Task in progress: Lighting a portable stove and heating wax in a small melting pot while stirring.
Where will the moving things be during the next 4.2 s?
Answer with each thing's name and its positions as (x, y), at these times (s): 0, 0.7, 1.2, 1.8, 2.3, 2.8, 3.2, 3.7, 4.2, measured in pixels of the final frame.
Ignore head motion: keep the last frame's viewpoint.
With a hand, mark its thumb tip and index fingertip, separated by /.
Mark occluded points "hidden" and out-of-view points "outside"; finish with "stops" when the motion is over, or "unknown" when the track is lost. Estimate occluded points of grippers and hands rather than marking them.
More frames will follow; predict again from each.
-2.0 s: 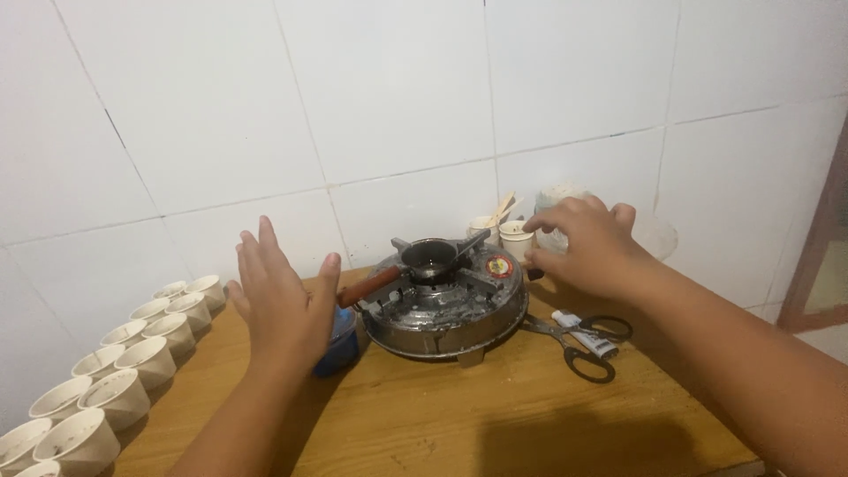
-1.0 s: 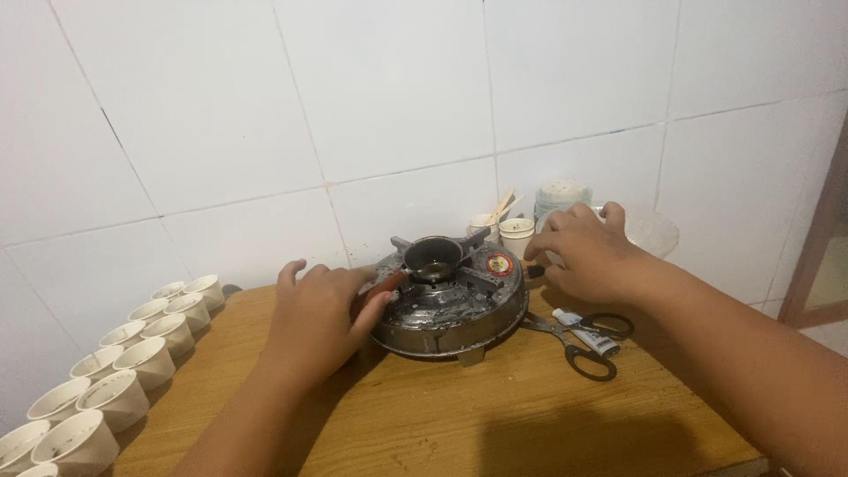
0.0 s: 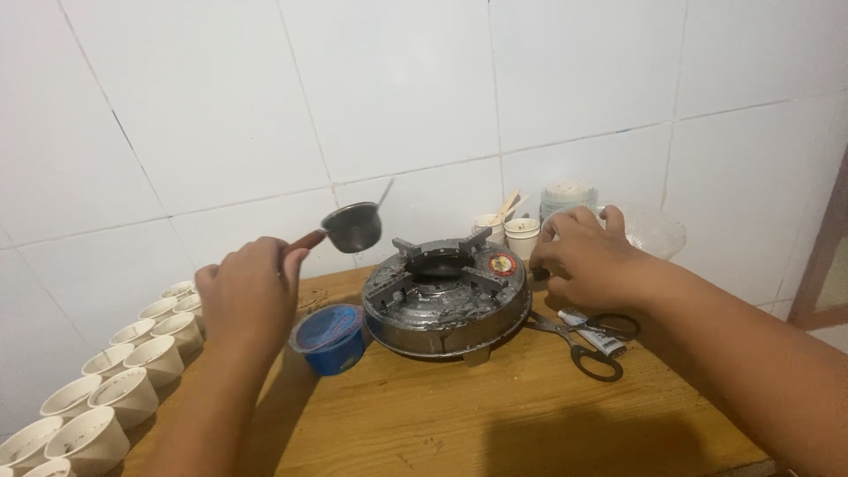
small metal melting pot with wooden handle: (351, 227) (328, 227) (390, 239) (432, 262) stops
left hand: (303, 251)/(287, 258) (278, 251)/(261, 261) (337, 256)/(323, 264) (379, 273)/(365, 275) (379, 293)/(365, 276) (370, 294)/(364, 273) (367, 289)/(361, 269) (365, 284)/(356, 267) (367, 282)/(356, 268)

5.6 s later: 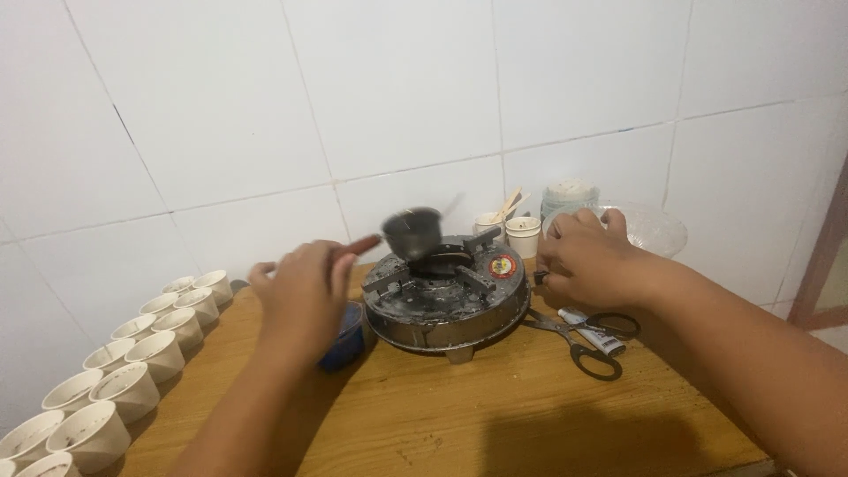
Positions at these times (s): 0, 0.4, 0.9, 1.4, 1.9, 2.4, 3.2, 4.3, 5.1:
small metal melting pot with wooden handle: (412, 233) (340, 220) (361, 225) (394, 235) (393, 241) (391, 242) (384, 241) (433, 256) (433, 258)
left hand: (353, 261)/(345, 265) (283, 249)/(274, 252) (299, 247)/(290, 249) (331, 252)/(323, 253) (332, 255)/(323, 257) (332, 254)/(321, 257) (322, 254)/(314, 255) (379, 278)/(367, 275) (383, 296)/(372, 255)
right hand: (548, 280)/(548, 274) (542, 297)/(543, 298) (549, 272)/(542, 267) (549, 280)/(541, 273) (551, 272)/(542, 267) (551, 272)/(544, 267) (550, 273)/(543, 266) (552, 272)/(542, 266) (548, 251)/(547, 251)

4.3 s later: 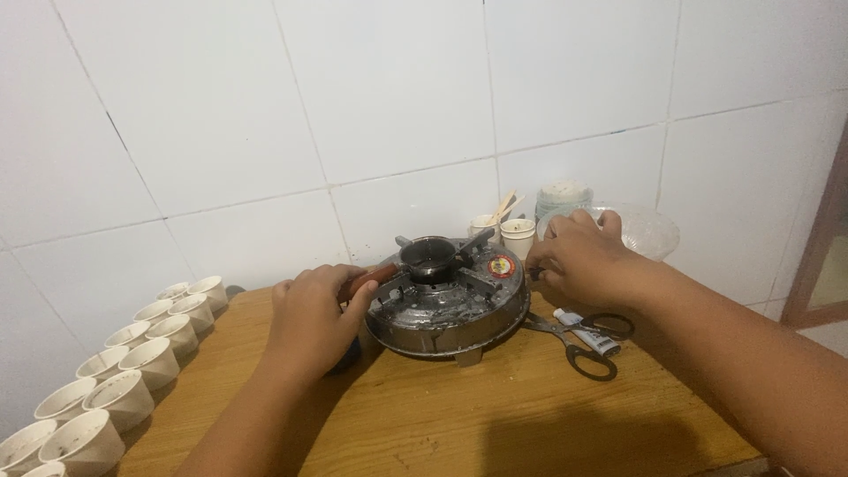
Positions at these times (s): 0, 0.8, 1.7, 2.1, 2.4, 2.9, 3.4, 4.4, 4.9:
small metal melting pot with wooden handle: (428, 260) (428, 261) (428, 261) (428, 261) (428, 261) (428, 261) (426, 260) (405, 235) (349, 228)
left hand: (374, 283)/(362, 280) (378, 300)/(367, 260) (377, 301)/(373, 263) (373, 295)/(375, 268) (372, 297)/(374, 274) (368, 295)/(367, 269) (374, 287)/(368, 276) (357, 265)/(349, 267) (296, 257)/(288, 258)
right hand: (547, 274)/(537, 268) (543, 254)/(542, 253) (540, 251)/(542, 252) (540, 254)/(542, 252) (540, 254)/(542, 254) (541, 260)/(541, 258) (545, 276)/(536, 269) (544, 282)/(545, 277) (537, 299)/(542, 296)

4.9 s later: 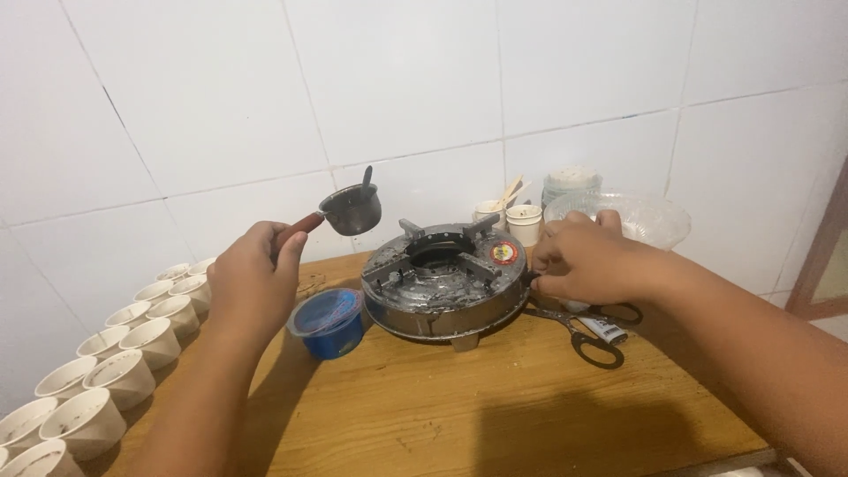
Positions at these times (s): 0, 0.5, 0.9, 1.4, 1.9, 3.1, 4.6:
small metal melting pot with wooden handle: (351, 209) (355, 215) (391, 218) (430, 243) (433, 242) (418, 238) (415, 231)
left hand: (297, 238)/(288, 240) (299, 238)/(291, 237) (341, 248)/(333, 248) (383, 256)/(370, 257) (389, 273)/(377, 248) (374, 261)/(370, 249) (369, 249)/(368, 242)
right hand: (541, 285)/(546, 282) (549, 263)/(551, 257) (547, 257)/(548, 255) (550, 258)/(548, 255) (547, 258)/(546, 253) (635, 178)/(646, 184) (675, 209)/(675, 215)

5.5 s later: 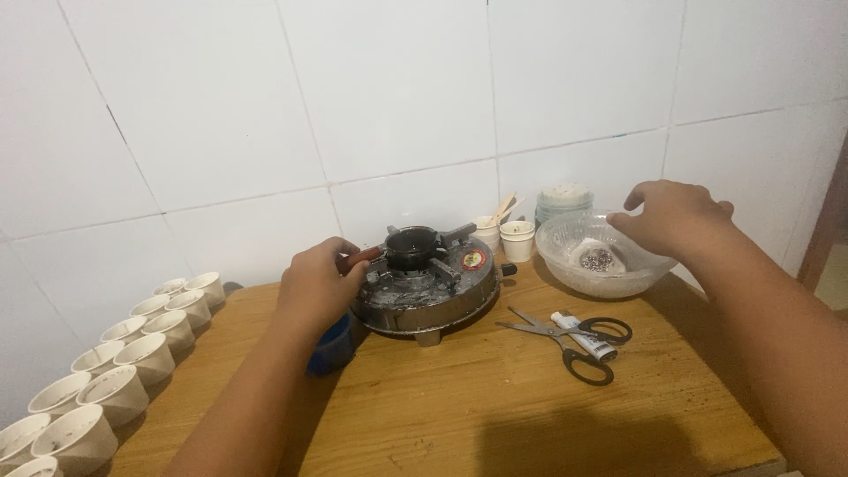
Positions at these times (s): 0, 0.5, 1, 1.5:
left hand: (361, 265)/(356, 260) (363, 265)/(346, 246) (356, 250)/(324, 218) (354, 249)/(325, 225)
right hand: (608, 213)/(630, 211) (604, 215)/(622, 214) (556, 200)/(589, 178) (543, 217)/(564, 197)

